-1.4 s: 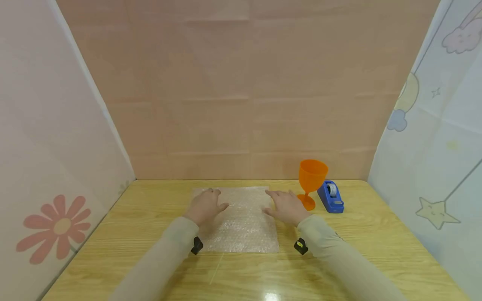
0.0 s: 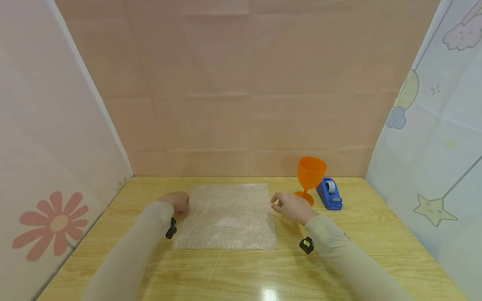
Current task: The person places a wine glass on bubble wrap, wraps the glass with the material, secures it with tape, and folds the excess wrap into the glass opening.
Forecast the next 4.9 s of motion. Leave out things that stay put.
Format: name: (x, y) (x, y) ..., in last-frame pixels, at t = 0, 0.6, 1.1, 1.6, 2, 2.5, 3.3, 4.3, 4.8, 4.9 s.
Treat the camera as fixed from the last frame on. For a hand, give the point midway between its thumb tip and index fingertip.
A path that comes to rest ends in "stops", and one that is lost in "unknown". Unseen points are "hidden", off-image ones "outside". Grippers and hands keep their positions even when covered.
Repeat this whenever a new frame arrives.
orange plastic wine glass: (309, 180) (309, 180) (309, 180) (310, 179) (310, 180) (309, 179) (307, 168) (313, 172) stops
clear bubble wrap sheet: (228, 215) (228, 215) (228, 215) (228, 215) (228, 215) (228, 215) (228, 215) (235, 214) (253, 215) (258, 216)
left hand: (186, 212) (185, 212) (185, 212) (186, 213) (186, 213) (186, 214) (184, 214) (193, 213) (212, 212) (216, 212)
right hand: (276, 208) (291, 213) (315, 202) (310, 195) (309, 195) (308, 195) (304, 184) (309, 187) stops

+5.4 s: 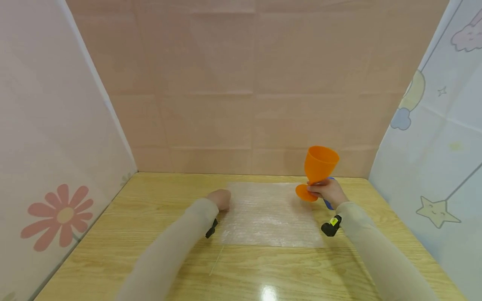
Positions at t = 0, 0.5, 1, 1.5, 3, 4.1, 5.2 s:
orange plastic wine glass: (318, 171) (318, 171) (319, 171) (318, 170) (257, 191) (248, 206) (249, 206)
left hand: (228, 209) (237, 211) (234, 208) (232, 218) (232, 218) (231, 218) (237, 208)
right hand: (313, 187) (313, 187) (314, 187) (312, 187) (256, 216) (251, 228) (252, 228)

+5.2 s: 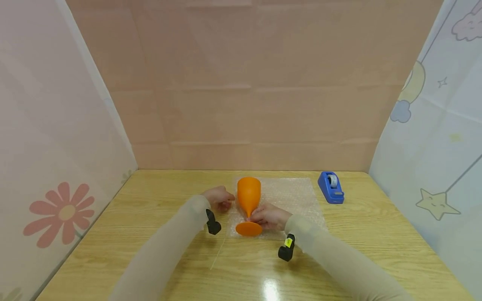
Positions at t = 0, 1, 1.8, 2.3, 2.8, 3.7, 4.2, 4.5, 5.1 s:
left hand: (237, 204) (249, 196) (246, 194) (248, 195) (252, 195) stops
right hand: (252, 223) (252, 222) (265, 191) (255, 193) (259, 194) (264, 195) (263, 194) (264, 192) (258, 194)

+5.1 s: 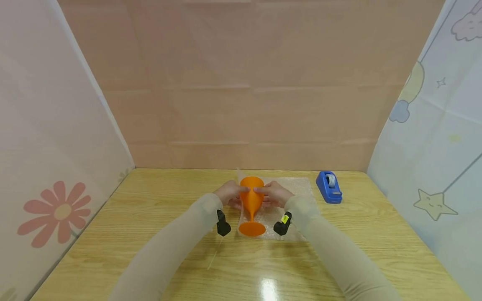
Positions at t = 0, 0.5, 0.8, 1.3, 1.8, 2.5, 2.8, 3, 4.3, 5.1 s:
right hand: (257, 194) (260, 195) (264, 195) stops

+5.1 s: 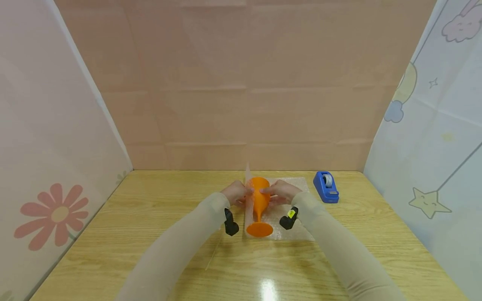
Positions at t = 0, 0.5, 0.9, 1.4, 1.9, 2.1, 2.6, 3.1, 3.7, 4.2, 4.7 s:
left hand: (256, 195) (256, 194) (251, 193) (251, 192) (254, 190) (255, 190) (254, 191) (254, 190) (248, 190) (248, 193) (250, 196)
right hand: (265, 195) (264, 195) (259, 195) (260, 196) (263, 197) (263, 196) (265, 190) (265, 192) (265, 191) (264, 192) (261, 185)

